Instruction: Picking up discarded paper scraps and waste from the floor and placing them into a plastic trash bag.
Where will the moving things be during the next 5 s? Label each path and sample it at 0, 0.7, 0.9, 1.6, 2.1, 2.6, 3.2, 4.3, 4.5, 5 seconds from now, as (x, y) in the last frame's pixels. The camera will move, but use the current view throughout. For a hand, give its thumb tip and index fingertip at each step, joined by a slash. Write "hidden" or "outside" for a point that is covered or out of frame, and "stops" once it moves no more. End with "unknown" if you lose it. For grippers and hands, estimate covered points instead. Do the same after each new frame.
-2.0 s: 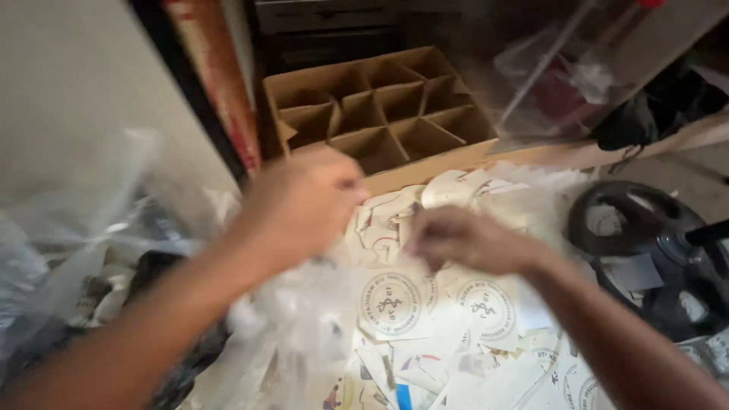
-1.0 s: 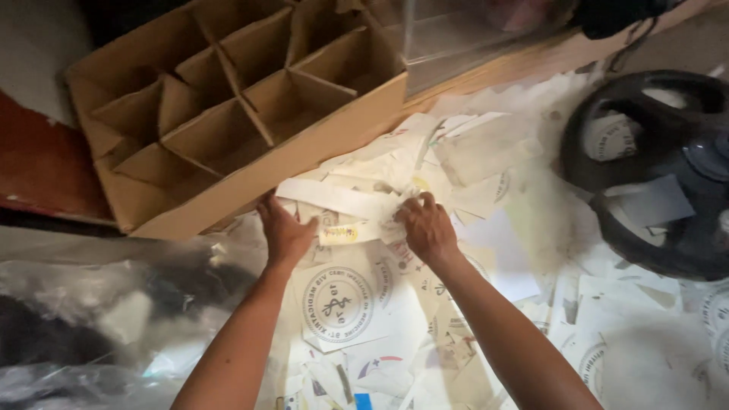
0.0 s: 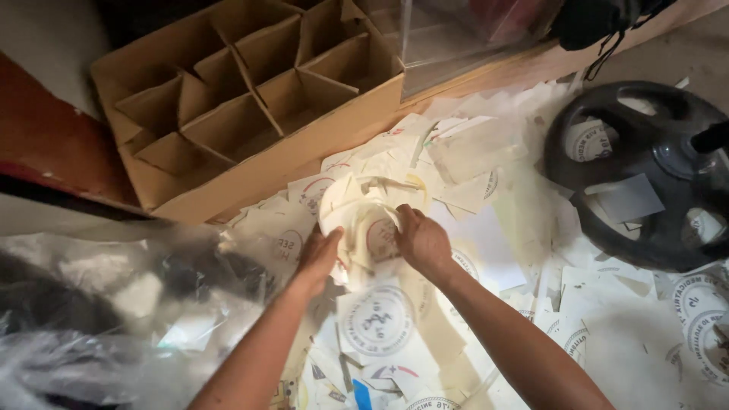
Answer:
crumpled bunch of paper scraps: (360, 225) (293, 248) (309, 260) (304, 266) (300, 255) (303, 244) (299, 248) (327, 241) (320, 248) (306, 227)
paper sheet with round black seals: hidden (410, 355) (410, 355) (415, 311) (430, 262) (472, 265) (476, 246) (357, 244) (351, 250) (334, 228)
left hand: (341, 230)/(339, 220) (305, 272)/(295, 261) (312, 285)/(304, 277) (305, 284)/(299, 275) (296, 271)/(288, 265) (306, 262)/(301, 254) (311, 263)/(305, 253) (320, 261)/(318, 252) (314, 258)/(317, 257) (302, 249)/(297, 251)
right hand: (395, 232)/(401, 214) (408, 261)/(406, 237) (423, 316)/(437, 248) (425, 293)/(434, 270) (459, 247)/(466, 230) (499, 222)/(505, 203) (522, 201)/(529, 190) (400, 276)/(424, 218) (422, 272)/(437, 243) (498, 227)/(508, 218)

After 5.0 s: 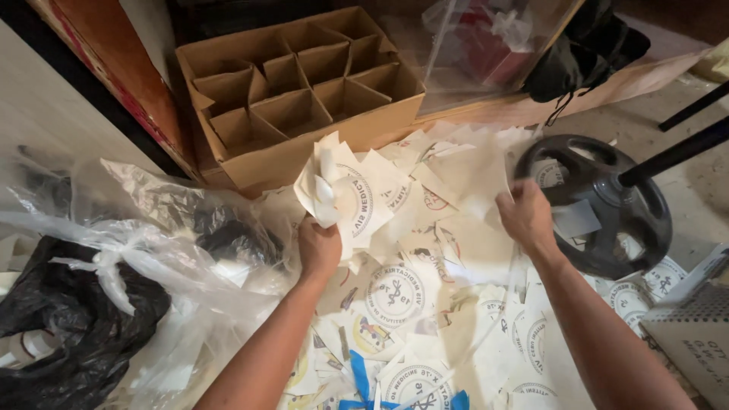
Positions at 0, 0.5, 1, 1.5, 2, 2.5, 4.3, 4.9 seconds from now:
crumpled bunch of paper scraps: (342, 194) (379, 201) (393, 190) (407, 179) (393, 164) (351, 161) hidden hidden
clear plastic trash bag: (154, 248) (154, 248) (154, 248) (154, 248) (154, 248) (154, 248) (186, 209) (159, 266)
left hand: (334, 216)/(327, 221) (358, 206)/(361, 208) (365, 203)/(362, 205) (377, 199)/(389, 187) (418, 209)/(404, 201) (379, 191)/(365, 169) (76, 279)/(88, 251) unknown
right hand: (492, 199)/(500, 194) (370, 266)/(374, 253) (394, 244)/(399, 210) (444, 223)/(421, 202) (421, 201)/(426, 181) (397, 250)/(393, 187) (196, 155)/(187, 152) (328, 244)/(339, 232)

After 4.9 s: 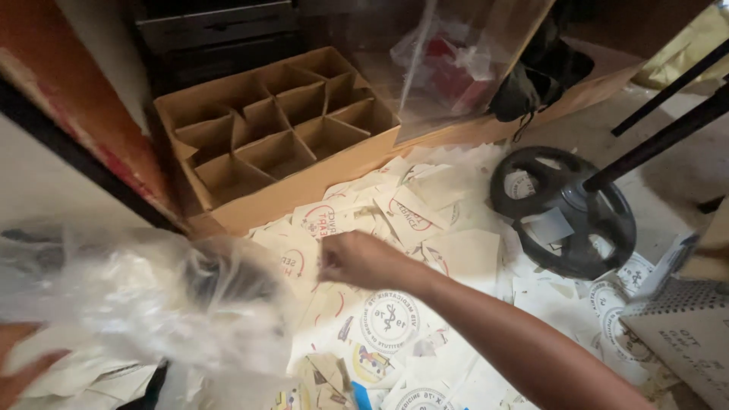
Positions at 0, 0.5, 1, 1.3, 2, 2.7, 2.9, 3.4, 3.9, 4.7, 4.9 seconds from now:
translucent flat plastic case: (447, 184) (447, 184) (447, 184) (447, 184) (436, 187) outside outside outside hidden hidden hidden
stack of printed paper sheets: (390, 319) (390, 319) (390, 319) (390, 319) (390, 319) (390, 319) (390, 319) (390, 319) (390, 319) (390, 319) (378, 329)
right hand: (319, 278)/(328, 265) (429, 212)/(440, 209) (446, 183)/(451, 198) (448, 185)/(449, 196) (473, 203)/(469, 198) outside outside outside (398, 236)/(399, 242) (408, 327)/(414, 298) (409, 319)/(412, 310)

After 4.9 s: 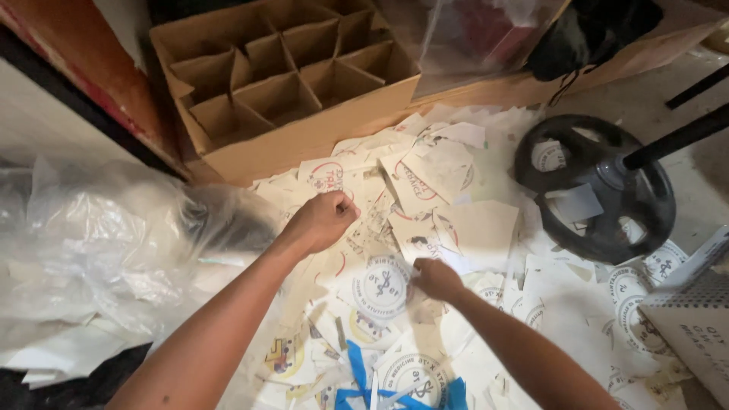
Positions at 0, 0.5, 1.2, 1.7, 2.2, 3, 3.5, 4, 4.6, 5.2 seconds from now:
stack of printed paper sheets: (382, 285) (386, 239) (329, 197) (324, 182) (325, 190) (309, 174) (306, 157) (307, 154) (350, 169) (366, 162)
left hand: (358, 212)/(350, 217) (370, 239)/(370, 210) (321, 182)/(317, 188) (308, 170)/(302, 175) (302, 173)/(290, 127) (285, 164)/(287, 167) (263, 162)/(276, 110) (273, 158)/(282, 149) (321, 178)/(323, 174) (363, 192)/(357, 195)
right hand: (412, 280)/(416, 272) (408, 228)/(405, 222) (420, 239)/(425, 237) (402, 223)/(405, 205) (421, 198)/(421, 196) (344, 134)/(348, 128) (326, 228)/(341, 215) (327, 220)/(330, 222) (452, 189)/(465, 171) (444, 183)/(473, 187)

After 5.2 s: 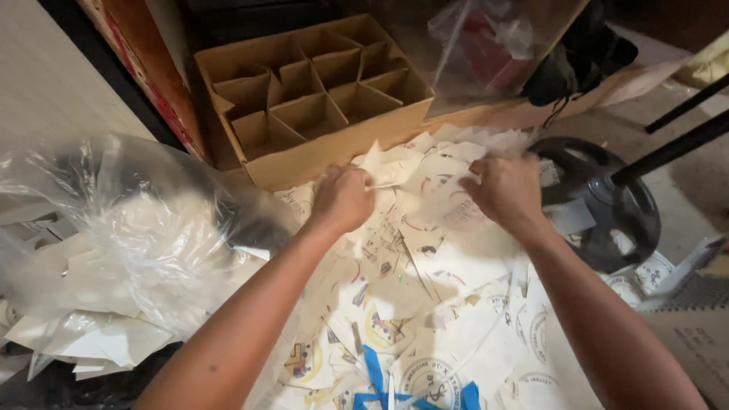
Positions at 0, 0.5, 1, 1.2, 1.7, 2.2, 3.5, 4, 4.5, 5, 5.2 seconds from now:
stack of printed paper sheets: (385, 171) (393, 167) (383, 165) (389, 158) (349, 140) (369, 148) (375, 173) (382, 179) (380, 189) (393, 187) (390, 189)
paper sheet with red heart logo: hidden hidden hidden hidden (428, 223) (428, 223) (450, 205) (395, 152) (387, 176) (396, 173) (393, 172)
pale lavender paper sheet: hidden hidden hidden hidden hidden hidden hidden hidden (455, 223) (455, 223) (457, 241)
left hand: (387, 193)/(380, 197) (397, 187)/(388, 182) (357, 163)/(362, 159) (359, 158)/(347, 117) (337, 158)/(349, 141) (355, 164)/(367, 152) (393, 170)/(380, 161) (362, 168)/(365, 166) (358, 172)/(361, 145) (371, 181)/(362, 126) (369, 177)/(372, 141)
right hand: (457, 187)/(482, 192) (423, 178)/(426, 181) (413, 178)/(439, 149) (413, 172)/(429, 154) (441, 205)/(441, 199) (410, 249)/(423, 231) (454, 174)/(460, 173) (403, 184)/(399, 179) (459, 242)/(470, 234) (441, 252)/(452, 234) (455, 234)/(461, 232)

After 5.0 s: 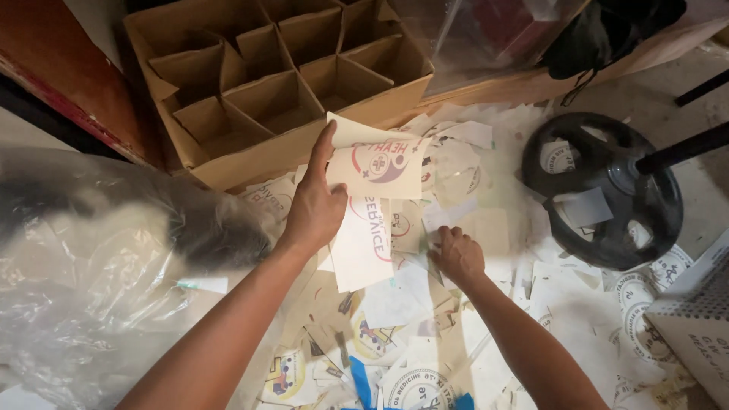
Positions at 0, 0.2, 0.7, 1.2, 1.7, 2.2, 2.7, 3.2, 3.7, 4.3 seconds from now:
stack of printed paper sheets: (367, 199) (364, 201) (357, 211) (340, 206) (389, 190) (404, 188) (392, 167) (405, 176) (404, 181) (412, 205)
paper sheet with red heart logo: (374, 177) (371, 175) (367, 179) (351, 171) hidden hidden hidden hidden hidden hidden
pale lavender paper sheet: (450, 216) (449, 240) (457, 223) (448, 205) (420, 148) (409, 160) (440, 205) (420, 255) (411, 254) (395, 238)
left hand: (340, 190)/(327, 122) (337, 185)/(341, 140) (329, 193)/(322, 123) (310, 179)/(323, 171) (389, 184)/(385, 194) (373, 189)/(378, 192) (355, 184)/(358, 185) (345, 181)/(357, 164) (352, 197)/(352, 160) (344, 187)/(361, 175)
right hand: (429, 255)/(444, 234) (447, 235)/(453, 231) (489, 193)/(482, 192) (484, 179)/(476, 176) (405, 203)/(406, 199) (405, 203)/(401, 200) (368, 259)/(360, 241) (445, 199)/(424, 181) (428, 203)/(427, 176) (438, 214)/(429, 190)

